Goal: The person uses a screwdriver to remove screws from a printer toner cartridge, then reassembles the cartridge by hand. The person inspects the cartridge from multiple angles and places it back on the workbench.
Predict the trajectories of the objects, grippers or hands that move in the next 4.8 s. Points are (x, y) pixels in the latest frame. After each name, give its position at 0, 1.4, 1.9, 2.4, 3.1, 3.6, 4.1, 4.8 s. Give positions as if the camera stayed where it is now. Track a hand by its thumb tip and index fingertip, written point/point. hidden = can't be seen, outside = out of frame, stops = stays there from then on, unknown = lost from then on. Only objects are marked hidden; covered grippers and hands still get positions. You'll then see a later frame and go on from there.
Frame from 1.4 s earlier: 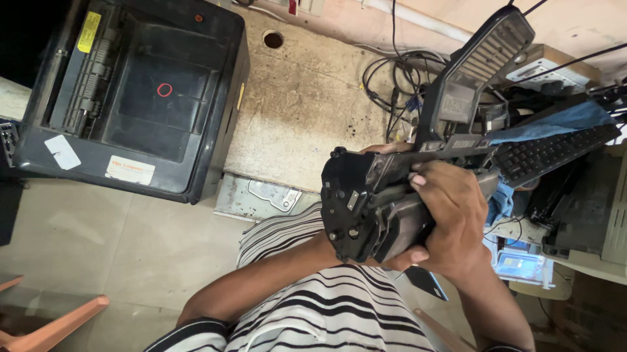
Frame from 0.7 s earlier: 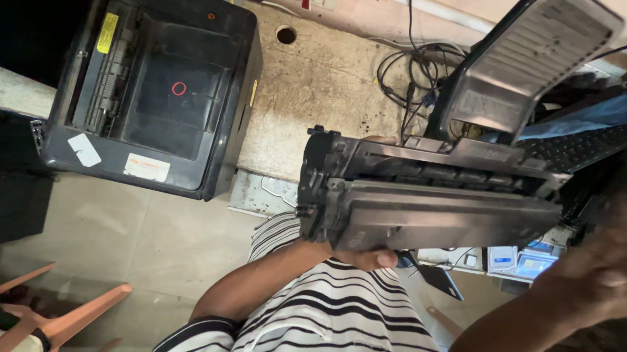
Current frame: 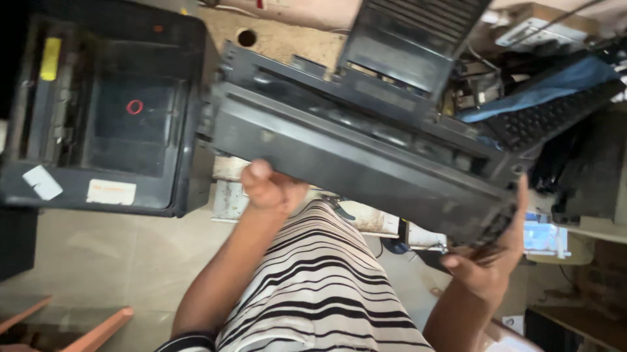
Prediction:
black toner cartridge: (362, 147) (338, 131) (316, 148) (310, 142) (308, 141) (308, 146) stops
left hand: (268, 162)/(283, 132) (246, 133)/(275, 109) (286, 152)/(293, 155) (285, 140)/(291, 145) (285, 144)/(291, 156) (288, 152)/(296, 167) (243, 210)/(242, 202) (249, 216)/(252, 207)
right hand: (445, 253)/(510, 174) (396, 199)/(443, 153) (361, 165)/(375, 151) (355, 148)/(364, 137) (350, 153)/(363, 144) (358, 161)/(372, 152) (428, 161)/(448, 154) (429, 162)/(446, 155)

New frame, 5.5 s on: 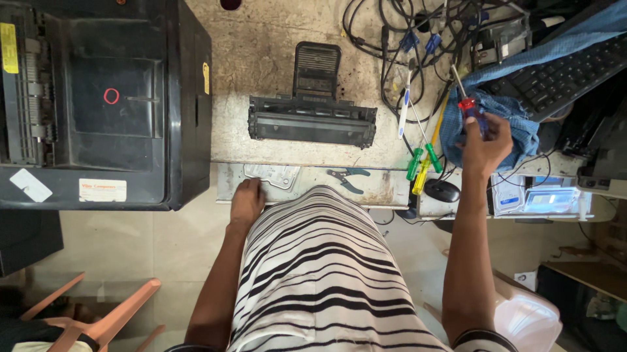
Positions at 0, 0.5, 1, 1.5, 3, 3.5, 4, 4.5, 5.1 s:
red and blue screwdriver: (468, 108) (461, 135) (382, 182) (384, 184) (436, 186) (401, 181) (398, 177) (392, 171) (398, 174)
small metal screw: hidden hidden (292, 162) (295, 163) (380, 154) (368, 151) (366, 149) (364, 148) hidden
left hand: (265, 188)/(263, 178) (276, 166)/(279, 162) (288, 164)/(287, 157) (293, 167)/(294, 159) (357, 156)/(365, 115) (352, 151)/(365, 115) stops
right hand: (471, 119)/(483, 114) (478, 157)/(491, 148) (397, 199)/(426, 179) (408, 195)/(429, 183) (448, 198)/(468, 191) (405, 195)/(423, 187) (403, 189)/(420, 182) (395, 185)/(410, 175) (401, 188)/(416, 177)

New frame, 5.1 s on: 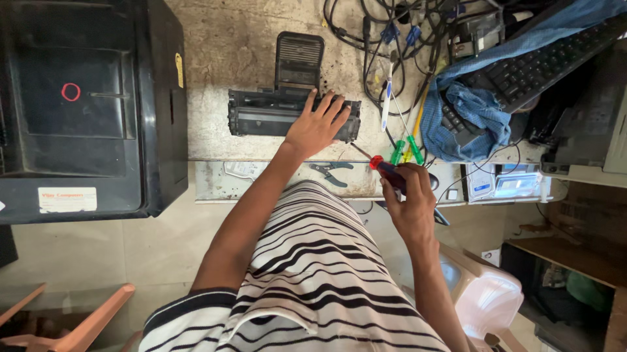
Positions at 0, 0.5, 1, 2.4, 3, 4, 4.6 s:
left hand: (335, 142)/(347, 107) (335, 142)/(347, 106) (336, 143)/(348, 107) (338, 139)/(358, 101) stops
right hand: (384, 180)/(398, 169) (378, 177)/(391, 165) (378, 174)/(391, 162) (389, 173)/(404, 154) (392, 179)/(397, 159) (388, 163)/(399, 157) (387, 166)/(398, 154)

